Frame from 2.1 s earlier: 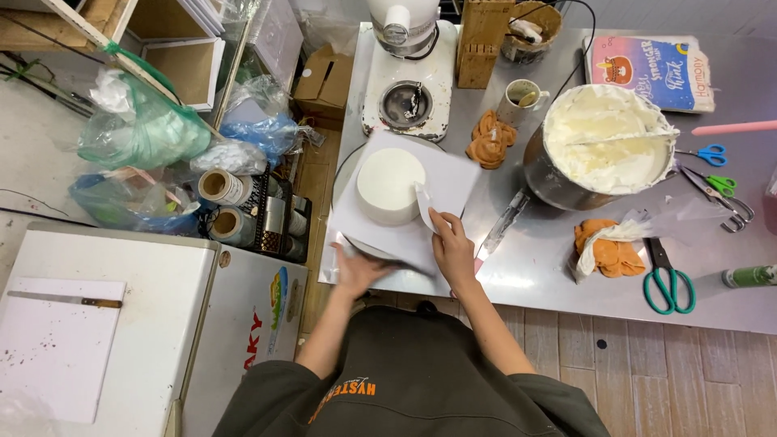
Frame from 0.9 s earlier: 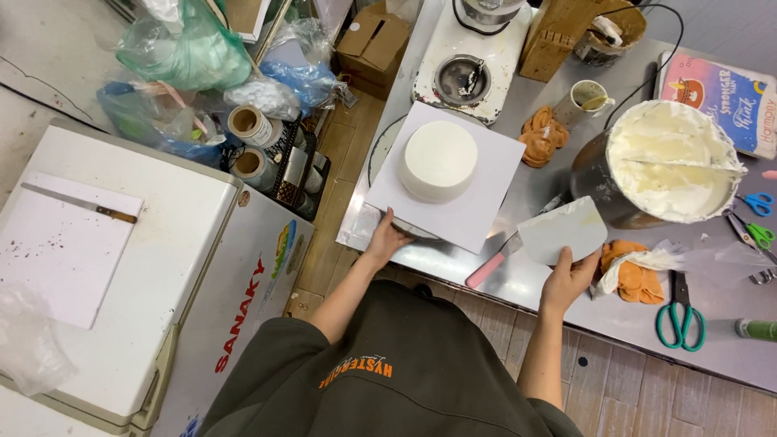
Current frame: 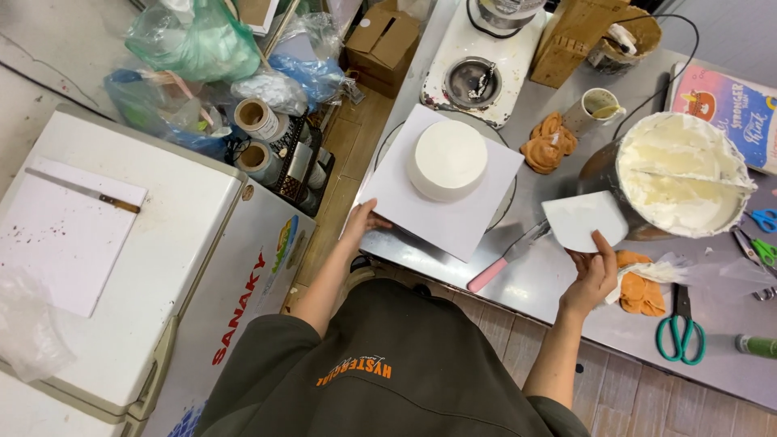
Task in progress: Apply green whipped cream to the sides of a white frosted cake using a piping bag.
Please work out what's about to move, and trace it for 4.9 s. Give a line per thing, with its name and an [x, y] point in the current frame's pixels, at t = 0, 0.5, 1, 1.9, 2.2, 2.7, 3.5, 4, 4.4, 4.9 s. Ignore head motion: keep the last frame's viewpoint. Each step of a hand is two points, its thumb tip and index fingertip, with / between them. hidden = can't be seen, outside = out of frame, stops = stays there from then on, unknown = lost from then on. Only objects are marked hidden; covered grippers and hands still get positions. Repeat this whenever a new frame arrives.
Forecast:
white plastic cake scraper: [585, 221] [760, 268] [757, 237] outside [719, 239] [609, 284] [546, 272] [533, 271] hidden hidden
white chest freezer lid: [43, 410] [43, 410] [43, 410] [43, 410] [43, 410] [43, 410] [43, 410] [43, 410] [43, 410] outside
left hand: [374, 198]/[386, 208] [386, 224]/[400, 221] [385, 226]/[397, 217] [383, 226]/[394, 213] [380, 219]/[392, 208] [381, 221]/[391, 207] [379, 224]/[379, 217] [289, 300]/[299, 301] [147, 364]/[146, 362] [195, 389]/[189, 392]
right hand: [598, 252]/[598, 233] [722, 275]/[768, 283] [736, 248]/[742, 242] outside [707, 249]/[726, 252] [617, 299]/[617, 293] [545, 295]/[565, 294] [414, 294]/[423, 280] [216, 332]/[203, 330] [177, 373]/[170, 377]

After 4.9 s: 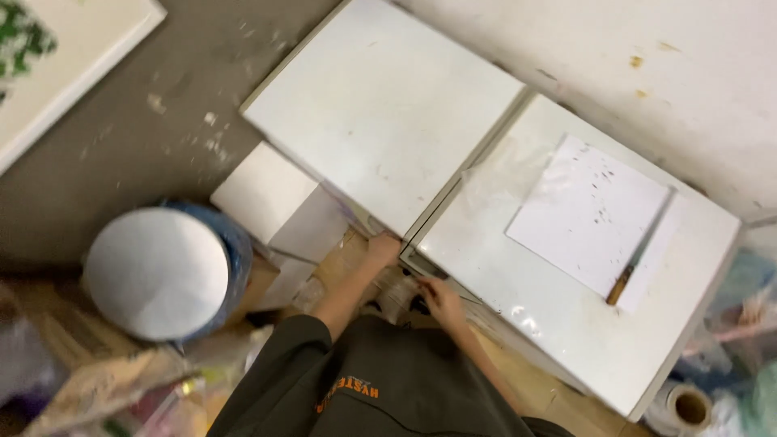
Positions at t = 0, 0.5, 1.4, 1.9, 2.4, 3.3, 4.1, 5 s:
white chest freezer lid: [382, 112] [368, 126] [322, 81] [322, 81] [322, 81] [322, 81] [442, 94] [768, 197]
piping bag of green cream: hidden hidden [232, 189] [278, 207] [57, 186] [386, 314] outside hidden
left hand: [394, 262]/[392, 254] [386, 230]/[386, 208] [205, 268]/[207, 257] [229, 262]/[231, 253] [254, 243]/[237, 216] [480, 153]/[488, 118] [490, 289]/[500, 230] outside
right hand: [421, 290]/[418, 281] [411, 290]/[410, 267] [321, 234]/[327, 228] [339, 242]/[336, 238] [273, 220]/[271, 213] [650, 370]/[578, 372] outside outside

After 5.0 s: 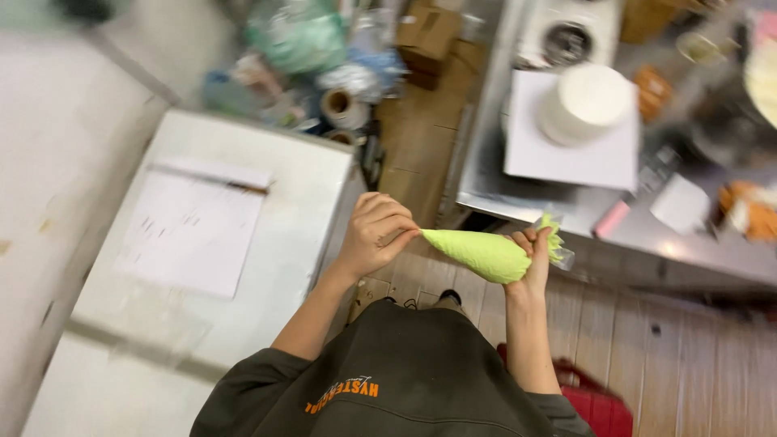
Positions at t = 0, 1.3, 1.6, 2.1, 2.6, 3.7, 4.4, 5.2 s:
piping bag of green cream: [488, 255] outside outside outside outside outside outside outside
large teal-handled scissors: hidden outside [775, 238] [751, 267] outside outside [741, 264] outside
left hand: [420, 233]/[414, 232] [720, 269]/[733, 245] [741, 232]/[733, 199] outside outside outside [740, 236]/[724, 187] [649, 252]/[638, 228]
right hand: [557, 229]/[535, 242] outside [752, 247]/outside [724, 280]/[736, 273] outside outside [720, 263]/[729, 269] [675, 232]/[638, 215]

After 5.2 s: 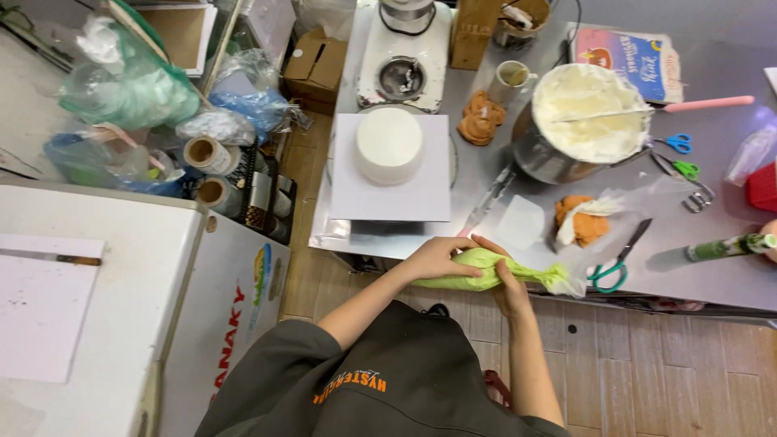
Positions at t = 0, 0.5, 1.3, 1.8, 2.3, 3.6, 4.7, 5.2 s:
white frosted cake on square board and turntable: [390, 154] [390, 154] [390, 154] [390, 154] [414, 158] stops
piping bag of green cream: [471, 269] [454, 265] [442, 249] [485, 222] [489, 214] stops
left hand: [480, 280]/[480, 252] [355, 234]/[360, 226] [437, 264]/[441, 234] [413, 237]/[416, 227] [355, 214]/[360, 207] [323, 196]/[359, 207] [294, 201]/[331, 192] [309, 198]/[354, 206]
right hand: [501, 257]/[478, 241] [503, 261]/[485, 267] [475, 245]/[471, 225] [533, 217]/[520, 215] [540, 211]/[522, 213] stops

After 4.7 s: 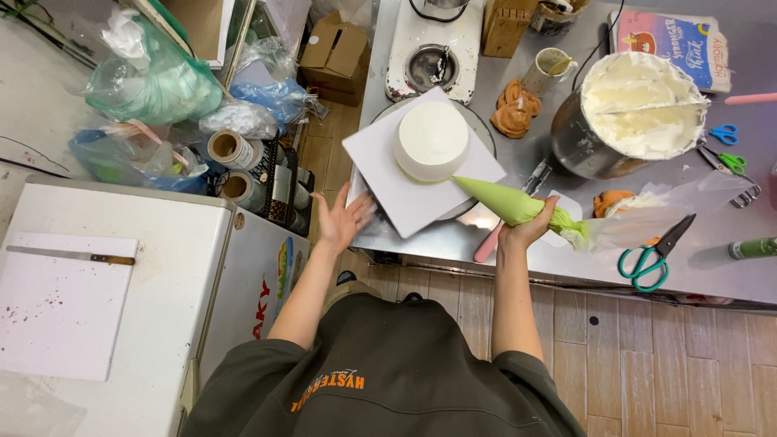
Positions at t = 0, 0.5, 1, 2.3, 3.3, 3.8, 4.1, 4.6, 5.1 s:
left hand: [308, 193]/[344, 183] [322, 190]/[367, 196] [305, 192]/[349, 181] [306, 186]/[341, 181] [311, 186]/[352, 185] [311, 191]/[358, 186] [302, 190]/[343, 178] [314, 185]/[357, 188] [303, 189]/[340, 179]
right hand: [560, 199]/[540, 204] [560, 201]/[540, 205] [560, 201]/[540, 206] [565, 198]/[545, 205] [568, 195]/[549, 202] [571, 193]/[552, 201] [572, 192]/[553, 201] stops

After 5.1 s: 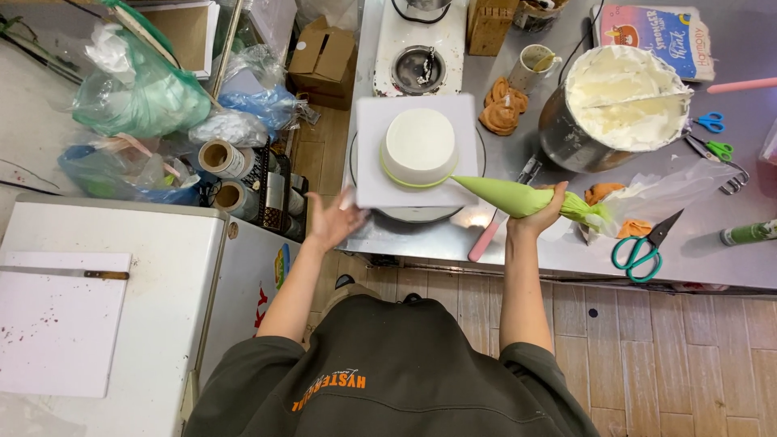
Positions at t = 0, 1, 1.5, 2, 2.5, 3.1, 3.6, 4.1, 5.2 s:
left hand: [297, 194]/[334, 182] [275, 206]/[319, 187] [274, 208]/[318, 189] [273, 211]/[317, 191] [274, 213]/[318, 193] [272, 214]/[315, 194] [277, 213]/[320, 194] stops
right hand: [568, 184]/[549, 194] [571, 180]/[555, 189] [568, 176]/[550, 187] [573, 176]/[554, 185] [571, 173]/[552, 185] [570, 166]/[548, 177] [575, 168]/[552, 179] [568, 161]/[545, 175] [571, 159]/[551, 171]

